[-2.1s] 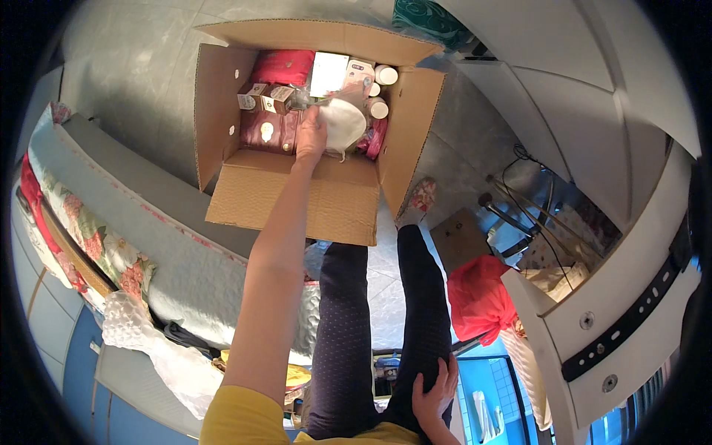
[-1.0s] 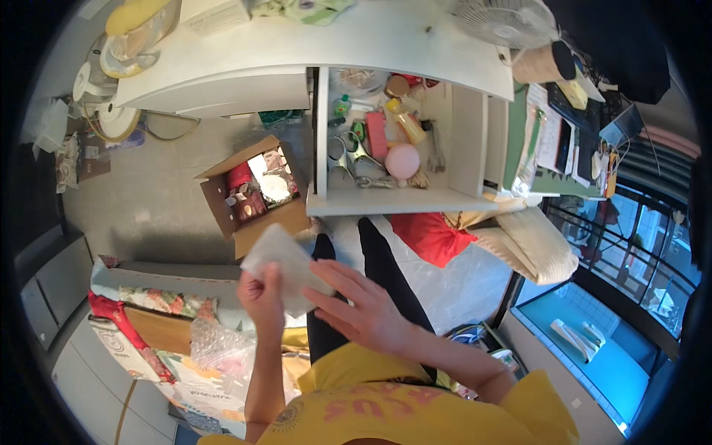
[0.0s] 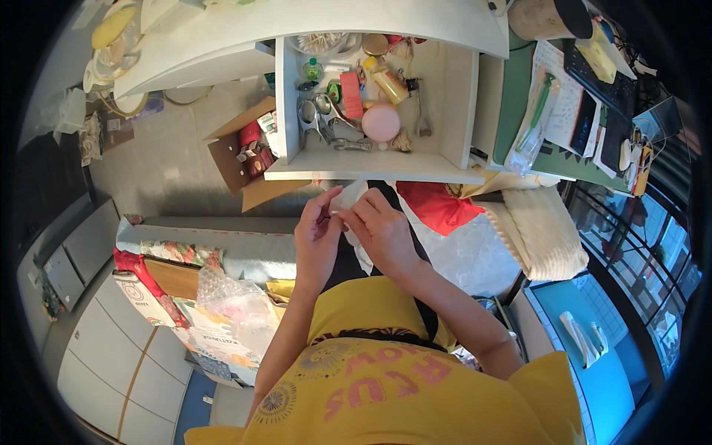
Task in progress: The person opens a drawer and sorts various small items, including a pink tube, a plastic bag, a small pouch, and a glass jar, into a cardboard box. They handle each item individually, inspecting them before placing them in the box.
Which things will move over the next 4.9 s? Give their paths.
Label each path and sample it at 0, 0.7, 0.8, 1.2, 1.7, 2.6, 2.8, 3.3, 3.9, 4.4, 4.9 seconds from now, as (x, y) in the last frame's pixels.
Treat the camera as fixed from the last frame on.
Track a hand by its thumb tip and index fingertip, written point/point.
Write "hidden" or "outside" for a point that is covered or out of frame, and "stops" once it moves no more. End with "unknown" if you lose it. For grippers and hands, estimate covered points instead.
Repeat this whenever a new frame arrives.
translucent drawstring pouch: (349, 202) (320, 230) (318, 230) (318, 241) (320, 220) (304, 145) (304, 153) (296, 175) (294, 205) (282, 211) (279, 207)
red rectangular box: (352, 96) (352, 87) (367, 85) (430, 69) stops
small yellow-orange piece: hidden hidden hidden (373, 105) (366, 98) (320, 134) (303, 149) (302, 163) (306, 200) (297, 204) (293, 199)
small white tube: (336, 69) (336, 69) (336, 69) (336, 69) (336, 69) (336, 69) (336, 69) (362, 114) (396, 127) hidden hidden
small colorful tube: hidden hidden hidden (355, 80) (355, 80) (355, 80) (355, 80) (355, 80) (355, 80) (355, 80) (378, 99)
left hand: (339, 213)/(339, 190) (304, 223)/(305, 227) (302, 222)/(304, 227) (302, 226)/(300, 230) (304, 204)/(304, 198) (297, 145)/(294, 137) (290, 144)/(289, 137) (284, 169)/(284, 159) (274, 200)/(279, 190) (265, 210)/(269, 204) (265, 208)/(269, 201)
right hand: (345, 216)/(357, 214) (350, 95)/(367, 79) (361, 90)/(375, 77) (425, 81)/(440, 77) (370, 106)/(371, 105) (344, 128)/(343, 109) (349, 75)/(349, 73) (387, 128)/(387, 109) (390, 135)/(393, 131) (377, 103)/(377, 103) (378, 109)/(384, 107)

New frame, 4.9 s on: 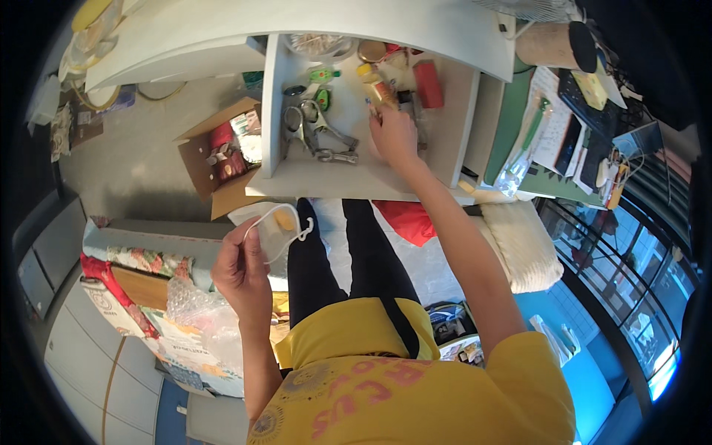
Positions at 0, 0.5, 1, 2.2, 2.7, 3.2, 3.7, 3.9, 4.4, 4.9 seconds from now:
translucent drawstring pouch: (269, 229) (284, 229) (275, 237) (294, 244) (274, 249) (268, 245) (268, 245) (264, 244) (260, 247) (252, 247)
small yellow-orange piece: (285, 220) (296, 223) (289, 229) (308, 241) (290, 246) (281, 241) (280, 240) (277, 238) (274, 242) (264, 239)
small colorful tube: (373, 109) hidden hidden (413, 91) (413, 91) hidden hidden hidden hidden hidden
yellow bottle: (378, 87) (380, 77) (362, 105) stops
round jar with gold lid: (372, 50) (372, 50) (372, 51) (376, 74) stops
clear tub of cotton swabs: (318, 46) (318, 46) (318, 46) (318, 46) (318, 46) (318, 46) (317, 42) (333, 43) (320, 40) (320, 40)
metal scissor-style tool: (297, 125) (297, 125) (297, 125) (297, 125) (297, 125) (297, 125) (297, 125) (297, 125) (297, 125) (314, 120)
left hand: (253, 231)/(258, 222) (261, 231)/(267, 223) (258, 240)/(262, 232) (274, 248)/(280, 243) (266, 256)/(270, 251) (254, 249)/(258, 244) (252, 249)/(255, 243) (250, 252)/(253, 246) (247, 252)/(248, 246) (237, 250)/(242, 245)
right hand: (371, 119)/(376, 118) (367, 96)/(381, 81) (365, 65)/(379, 47) (369, 88)/(385, 71) (388, 48)/(413, 27) (379, 45)/(397, 32) (326, 25)/(333, 29) (333, 30)/(354, 34) (340, 37)/(346, 51) (330, 125)/(336, 120)

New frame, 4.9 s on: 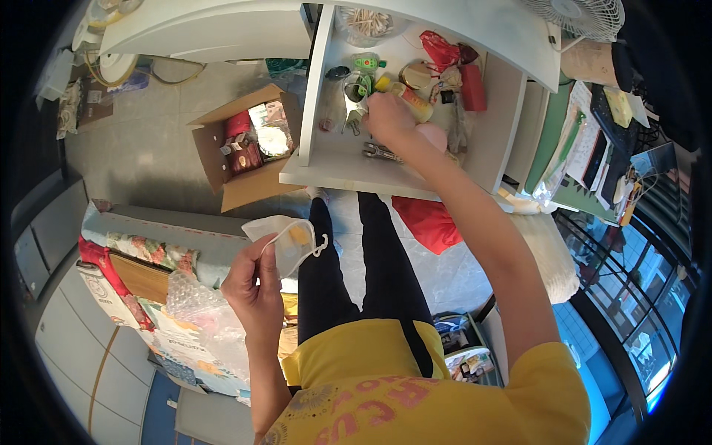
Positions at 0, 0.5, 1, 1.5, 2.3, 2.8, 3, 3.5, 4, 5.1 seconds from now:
translucent drawstring pouch: (285, 244) (290, 245) (285, 239) (293, 235) (311, 210) (312, 208) (303, 203) (303, 205) (300, 197) (315, 203)
small yellow-orange piece: (299, 235) (305, 237) (300, 230) (308, 227) (324, 201) (324, 201) (324, 201) (323, 201) (316, 192) hidden
small dark bottle: (337, 73) (337, 73) (337, 73) (337, 73) (339, 75) (342, 205) (319, 204) hidden hidden hidden
light green bottle with green cap: (368, 62) (368, 62) (368, 62) (368, 62) (368, 62) (368, 62) (368, 62) (373, 58) (383, 67) (310, 199)
left hand: (266, 247)/(271, 240) (273, 248)/(277, 242) (269, 243)/(272, 236) (274, 238)/(277, 229) (293, 209)/(295, 200) (291, 202)/(294, 190) (294, 201)/(301, 183) (276, 215)/(280, 203) (278, 199)/(281, 187) (283, 210)/(286, 196)
right hand: (368, 118)/(374, 114) (338, 129)/(337, 127) (338, 135)/(339, 133) (337, 137)/(339, 129) (354, 79)/(350, 65) (367, 223)/(366, 181) (342, 232)/(342, 203) (391, 62)/(389, 65) (410, 84)/(408, 77) (395, 96)/(400, 105)

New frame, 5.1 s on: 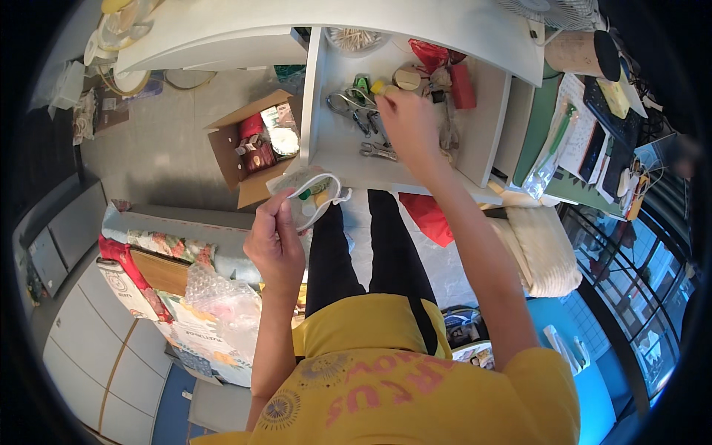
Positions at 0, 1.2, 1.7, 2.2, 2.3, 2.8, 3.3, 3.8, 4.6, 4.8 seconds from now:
dark green oval bottle: (360, 86) (442, 158) (330, 197) (315, 202) (311, 203) (305, 202) (299, 200) (293, 199) (309, 198) (305, 193)
small black vial: (438, 97) (438, 97) (438, 97) (438, 97) (438, 97) (438, 97) (438, 97) (444, 97) (335, 215) (329, 212)
left hand: (282, 203)/(285, 192) (289, 186)/(292, 176) (299, 183)/(304, 174) (297, 188)/(305, 179) (301, 193)/(308, 183) (293, 195)/(297, 188) (284, 194)/(290, 189) (268, 200)/(276, 198) (293, 190)/(299, 181) (287, 192)/(294, 184)
right hand: (382, 101)/(388, 109) (453, 140)/(446, 125) (313, 208)/(321, 182) (311, 218)/(312, 186) (312, 219)/(314, 203) (308, 222)/(308, 210) (310, 223)/(308, 200) (438, 108)/(436, 98) (340, 221)/(328, 197) (322, 205)/(321, 186)

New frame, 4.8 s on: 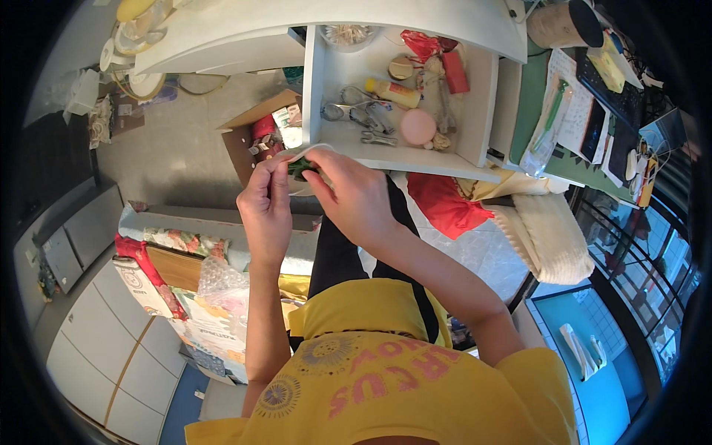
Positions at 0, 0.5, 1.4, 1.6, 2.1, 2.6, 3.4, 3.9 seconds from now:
translucent drawstring pouch: (301, 170) (303, 178) (297, 186) (318, 202) (308, 195) (277, 207) (239, 205) (240, 195)
left hand: (282, 165)/(289, 160) (273, 172)/(282, 168) (247, 174)/(257, 176) (261, 181)/(274, 181) (289, 246)/(290, 244) (255, 237)/(277, 220) (202, 214)/(216, 198) (230, 196)/(234, 194)
right hand: (312, 176)/(310, 157) (341, 192)/(338, 166) (289, 220)/(300, 220) (257, 274)/(279, 272) (257, 315)/(268, 304) (211, 342)/(212, 330) (386, 136)/(392, 127) (374, 206)/(374, 204)

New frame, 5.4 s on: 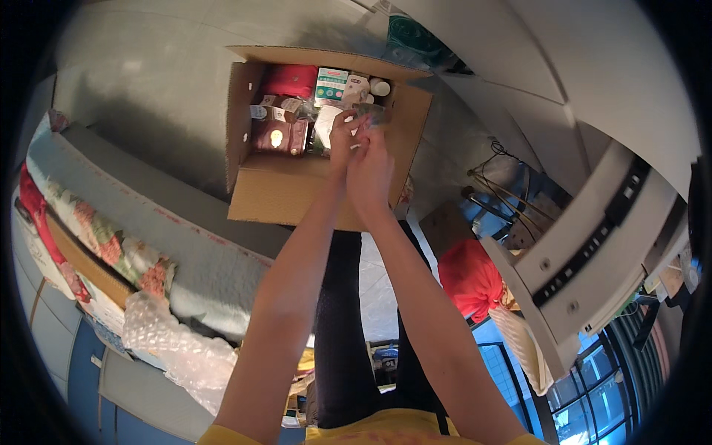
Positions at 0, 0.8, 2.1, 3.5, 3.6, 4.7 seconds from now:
translucent drawstring pouch: (367, 118) (321, 101) (340, 96) (359, 106) (360, 107) hidden
white pill bottle: hidden (368, 114) (365, 117) (358, 147) (362, 147) (369, 105)
left hand: (367, 132)/(368, 116) (303, 110)/(308, 105) (327, 94)/(330, 91) (369, 112)/(367, 103) (369, 112)/(367, 101) (302, 159)/(309, 154)
right hand: (360, 143)/(362, 136) (366, 108)/(371, 110) (360, 131)/(369, 121) (359, 158)/(369, 149) (362, 156)/(373, 148) (375, 117)/(382, 107)

